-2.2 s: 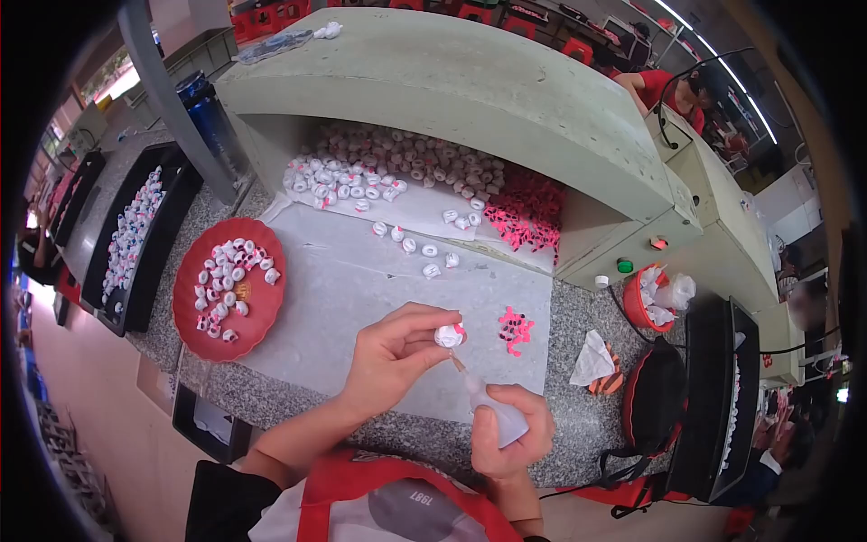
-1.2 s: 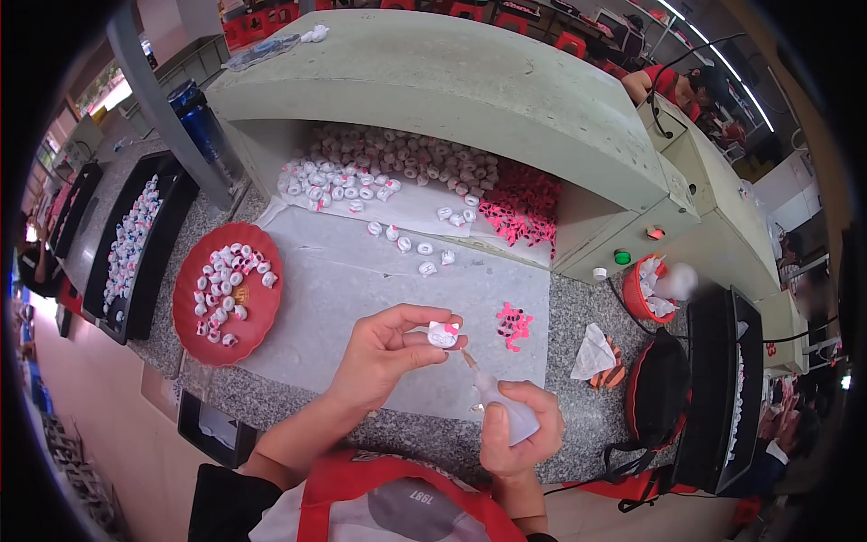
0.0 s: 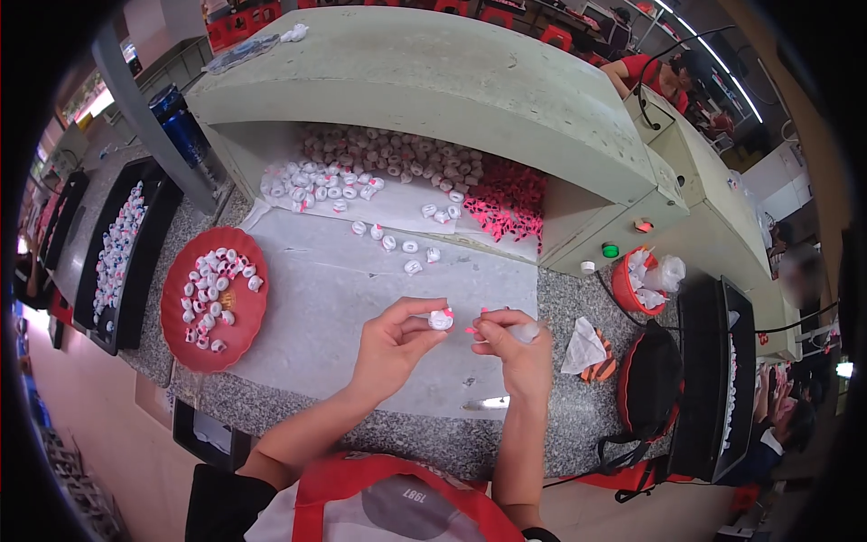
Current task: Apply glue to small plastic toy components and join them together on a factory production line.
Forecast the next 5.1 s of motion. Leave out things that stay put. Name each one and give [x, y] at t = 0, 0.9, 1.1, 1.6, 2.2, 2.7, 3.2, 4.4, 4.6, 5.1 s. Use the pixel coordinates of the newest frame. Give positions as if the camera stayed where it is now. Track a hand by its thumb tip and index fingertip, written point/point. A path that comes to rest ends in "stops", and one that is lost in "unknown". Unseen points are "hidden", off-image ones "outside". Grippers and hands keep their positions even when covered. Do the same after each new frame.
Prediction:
small white toy head: [440, 318] [434, 328] [440, 328] [436, 329] [435, 332] [429, 348] [251, 280] hidden hidden hidden
small pink and black toy part: [471, 329] [439, 338] [441, 340] [443, 334] [437, 339] hidden hidden hidden hidden hidden
translucent glue applicator bottle: [524, 332] [494, 350] [488, 361] [483, 358] [482, 358] [477, 353] [494, 331] [528, 392] stops
left hand: [439, 336]/[442, 303] [429, 344]/[436, 310] [433, 353]/[440, 309] [431, 346]/[438, 311] [425, 340]/[433, 312] [417, 362]/[417, 338] [253, 300]/[248, 277] [523, 411]/[540, 377] [529, 425]/[559, 373] [527, 399]/[546, 362]
right hand: [482, 322]/[483, 313] [449, 336]/[457, 331] [448, 338]/[462, 337] [442, 338]/[453, 328] [446, 339]/[456, 322] [433, 350]/[441, 337] [468, 317]/[476, 306] [520, 386]/[534, 392] [516, 396]/[532, 398] [529, 379]/[547, 392]

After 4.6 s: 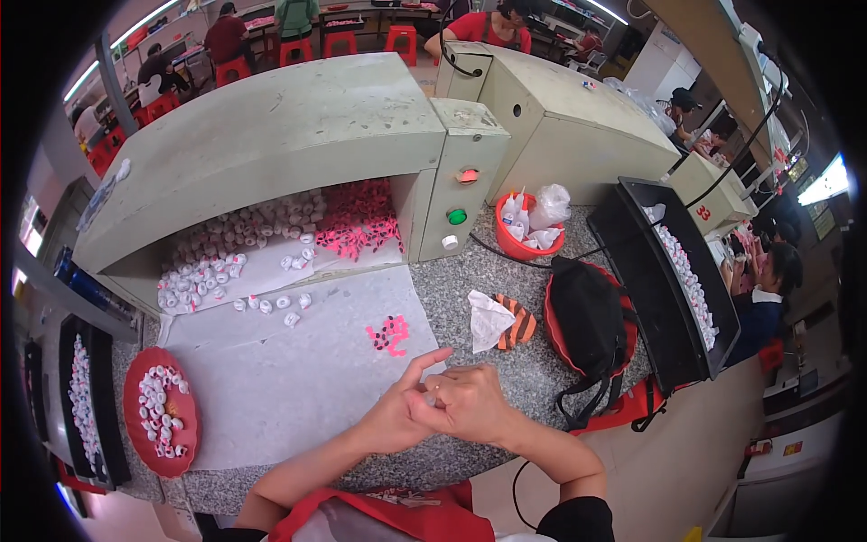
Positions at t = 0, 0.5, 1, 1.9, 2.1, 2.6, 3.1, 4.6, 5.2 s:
translucent glue applicator bottle: [424, 390] [416, 392] [399, 427] [432, 379] [435, 369] [449, 363] [446, 363] [443, 364] [471, 360]
clear nozzle cap: hidden hidden hidden [437, 373] [440, 361] [454, 362] [454, 359] [445, 320] [445, 320]
left hand: [444, 421]/[451, 360] [430, 397]/[430, 355] [426, 438]/[423, 435] [453, 403]/[448, 391] [461, 393]/[450, 381] [451, 374]/[449, 355] [445, 373]/[445, 357] [447, 375]/[446, 359] [472, 382]/[464, 347]
right hand: [406, 401]/[430, 395] [405, 382]/[438, 385] [396, 414]/[427, 414] [432, 387]/[437, 371] [442, 380]/[443, 357] [452, 363]/[459, 350] [444, 367]/[460, 353] [467, 327]/[476, 307] [481, 363]/[473, 329]

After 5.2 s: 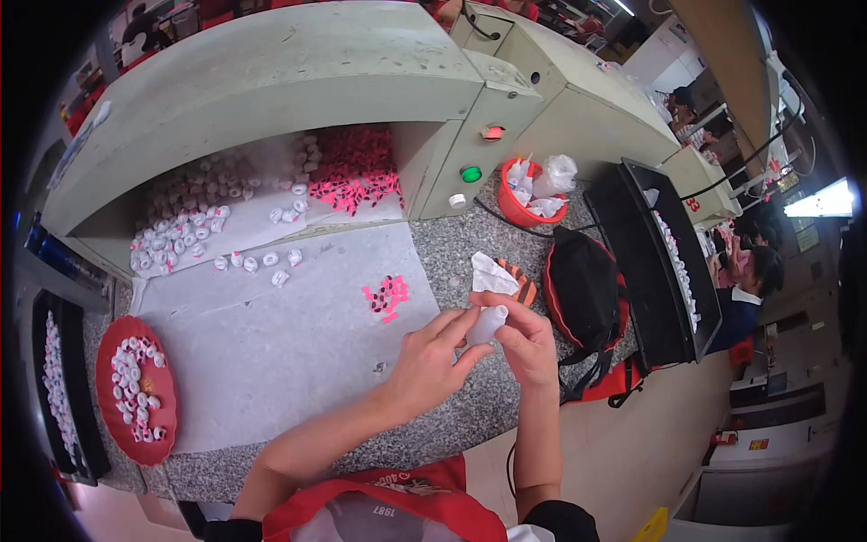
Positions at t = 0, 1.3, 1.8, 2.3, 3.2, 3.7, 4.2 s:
translucent glue applicator bottle: [485, 325] [480, 322] [482, 318] [492, 318] [434, 310] [459, 326] [459, 326]
orange and black striped cloth: [520, 283] [520, 283] [520, 283] [520, 283] [496, 296] [533, 350] [502, 413]
white tissue: [492, 275] [492, 275] [492, 275] [492, 275] [482, 280] [550, 336] hidden
left hand: [483, 349]/[476, 311] [481, 341]/[467, 315] [481, 344]/[473, 316] [482, 342]/[489, 311] [436, 324]/[434, 306] [455, 357]/[464, 322] [529, 385]/[522, 389]
right hand: [495, 329]/[485, 292] [498, 312]/[486, 284] [492, 312]/[484, 293] [504, 313]/[495, 287] [490, 301]/[500, 304] [528, 358]/[530, 351] [492, 423]/[490, 417]

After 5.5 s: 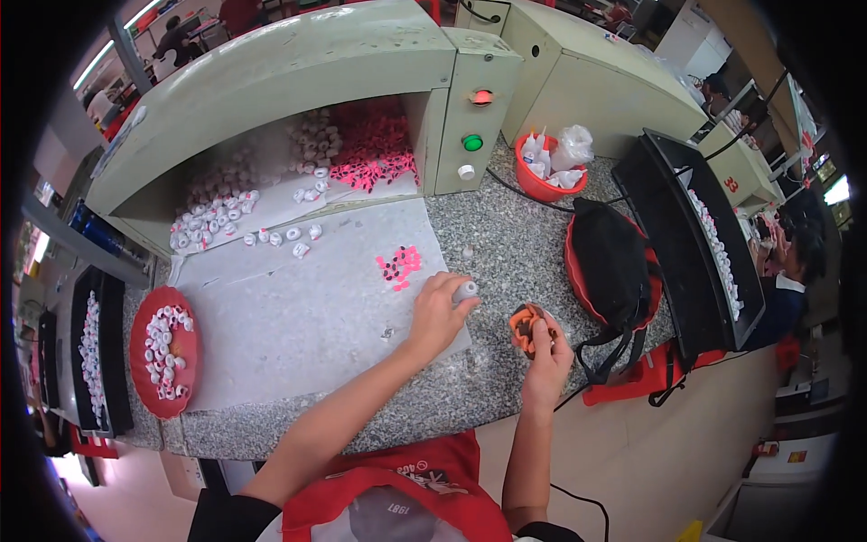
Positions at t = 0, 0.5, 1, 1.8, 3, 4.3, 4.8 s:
translucent glue applicator bottle: [463, 291] [470, 295] [458, 290] [445, 283] [464, 298] [463, 295] [481, 294]
orange and black striped cloth: [527, 329] [549, 288] [532, 283] [482, 291] [537, 279] stops
left hand: [475, 303]/[465, 273] [482, 311]/[481, 289] [474, 306]/[472, 285] [452, 303]/[451, 254] [434, 287]/[489, 311] [457, 295]/[494, 277] [486, 315]/[496, 294]
right hand: [540, 320]/[534, 308] [560, 278]/[548, 267] [543, 288]/[551, 284] [467, 265]/[472, 267] [484, 284]/[478, 267] [485, 270]/[476, 268] [548, 239]/[553, 244]

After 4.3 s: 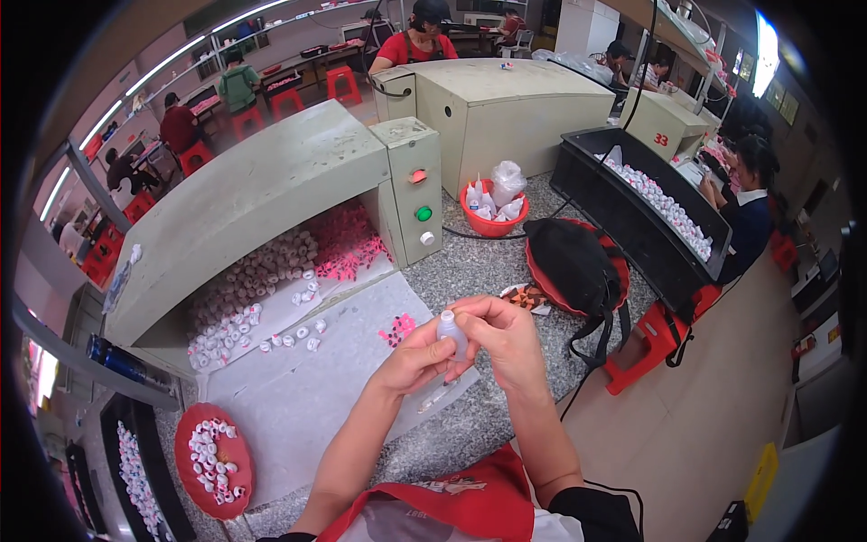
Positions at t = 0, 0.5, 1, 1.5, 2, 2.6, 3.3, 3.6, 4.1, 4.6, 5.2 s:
translucent glue applicator bottle: [451, 336] [469, 337] [471, 340] [475, 341] [475, 341] [475, 338] [482, 326] stops
glue bottle with blue label: hidden [500, 219] [500, 219] [500, 219] [503, 219] [524, 221] [511, 316] [511, 317] [504, 315] [497, 311] [495, 310]
left hand: [449, 339]/[474, 315] [482, 348]/[484, 328] [482, 346]/[477, 329] [482, 348]/[477, 329] [483, 348]/[478, 329] [484, 345]/[475, 329] [487, 334]/[478, 320] stops
right hand: [463, 313]/[456, 314] [511, 268]/[517, 270] [523, 224]/[528, 221] [502, 217]/[510, 214] [498, 228]/[504, 219] [532, 213]/[522, 211] [511, 325]/[515, 313] [509, 324]/[515, 314] [505, 323]/[510, 308] [497, 320]/[500, 308] [497, 318]/[500, 308]

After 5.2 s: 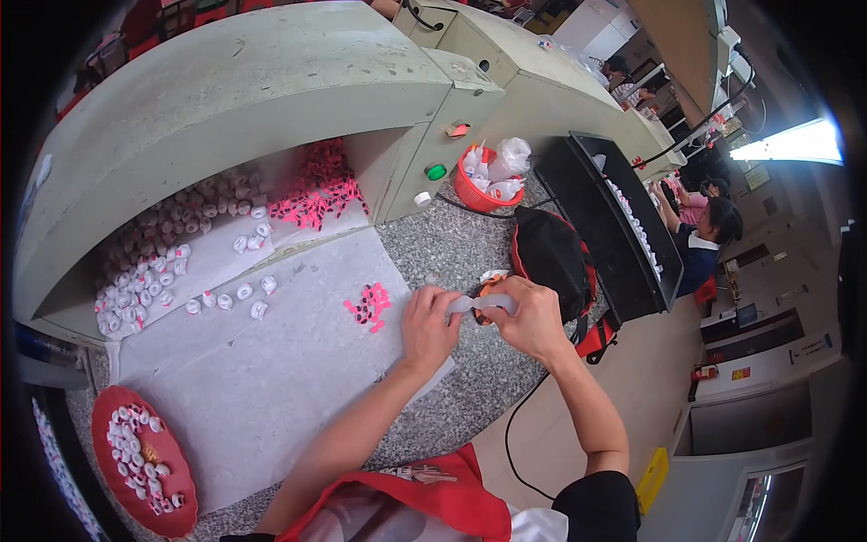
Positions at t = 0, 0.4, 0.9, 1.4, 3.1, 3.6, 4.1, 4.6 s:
translucent glue applicator bottle: [459, 305] [459, 303] [459, 304] [458, 304] [443, 310] stops
glue bottle with blue label: [497, 302] [495, 299] [493, 297] [493, 297] [465, 220] stops
glue bottle with red label: [507, 188] [507, 188] [507, 188] [507, 188] [507, 188] [507, 188] [513, 181] [538, 192]
right hand: [492, 309]/[497, 300] [493, 307]/[494, 294] [492, 304]/[493, 294] [491, 305]/[492, 293] [463, 229]/[466, 218] [505, 202]/[521, 198] [518, 182]/[520, 183] [554, 181]/[541, 184]

